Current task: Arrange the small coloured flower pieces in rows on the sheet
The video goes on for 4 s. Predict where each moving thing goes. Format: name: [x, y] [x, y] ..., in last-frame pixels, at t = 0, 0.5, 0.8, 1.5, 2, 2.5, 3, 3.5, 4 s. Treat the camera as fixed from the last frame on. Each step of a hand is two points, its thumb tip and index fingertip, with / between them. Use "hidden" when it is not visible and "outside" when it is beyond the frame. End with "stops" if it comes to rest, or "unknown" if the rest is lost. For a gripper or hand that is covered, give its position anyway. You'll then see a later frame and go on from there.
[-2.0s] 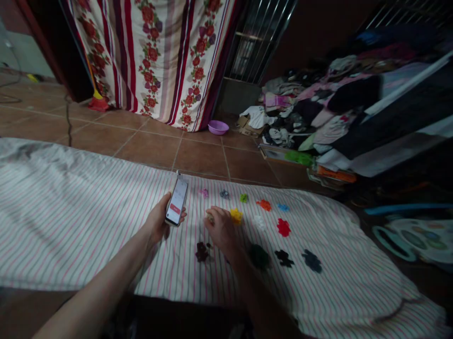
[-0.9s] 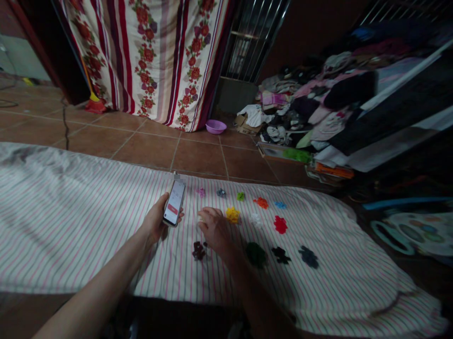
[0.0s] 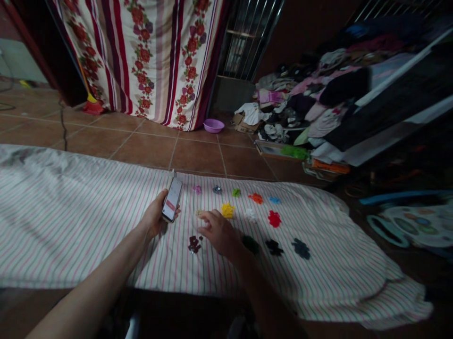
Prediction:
smartphone: [172, 198] [172, 198] [174, 198] [181, 193] stops
left hand: [167, 192]/[177, 198] [167, 192]/[178, 199] [169, 191]/[178, 199] [180, 192]/[183, 199] [181, 192]/[183, 202] [179, 192]/[182, 202] stops
right hand: [201, 228]/[199, 221] [189, 252]/[190, 237] [187, 254]/[189, 248] [186, 257]/[184, 246] [186, 254]/[182, 240] [183, 258]/[181, 246] [224, 241]/[218, 233] [215, 244]/[210, 241] [185, 244]/[186, 233]

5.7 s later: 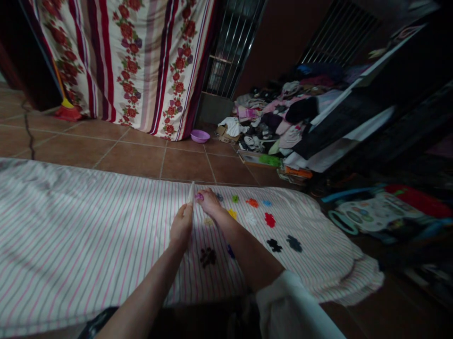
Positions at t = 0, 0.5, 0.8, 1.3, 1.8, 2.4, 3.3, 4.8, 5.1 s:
right hand: [198, 200]/[196, 196] [227, 199]/[222, 200] [230, 210]/[227, 209] [224, 213]/[222, 215] [222, 215]/[221, 218] [220, 216]/[218, 214] [252, 232]/[249, 232] [264, 264]/[256, 262] [259, 262]/[251, 261]

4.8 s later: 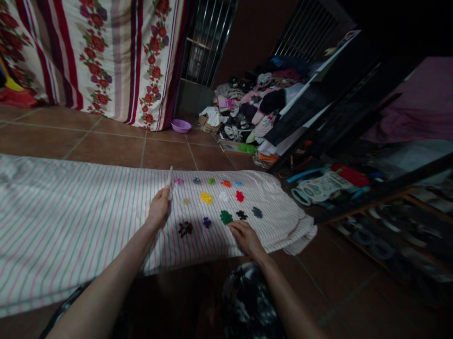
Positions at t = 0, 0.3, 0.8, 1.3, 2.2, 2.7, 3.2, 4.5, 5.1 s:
smartphone: hidden [170, 183] [169, 183] [169, 183] [169, 183] [169, 183] [169, 183] [160, 194] [149, 206]
right hand: [232, 228]/[227, 228] [228, 227]/[222, 227] [203, 229]/[201, 220] [203, 226]/[202, 225] [200, 224]/[200, 224] [197, 223]/[197, 220] [187, 231]/[189, 221] [192, 217]/[189, 214] [186, 217]/[185, 212]

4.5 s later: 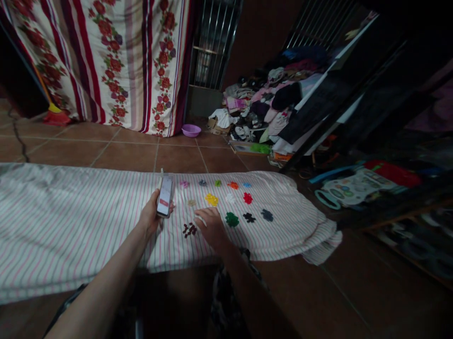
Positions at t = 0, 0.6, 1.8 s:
smartphone: [165, 196] [155, 207] hidden
left hand: [159, 192]/[169, 196] [150, 203]/[160, 210] unknown
right hand: [195, 218]/[193, 215] [191, 218]/[189, 213] [183, 231]/[183, 227]

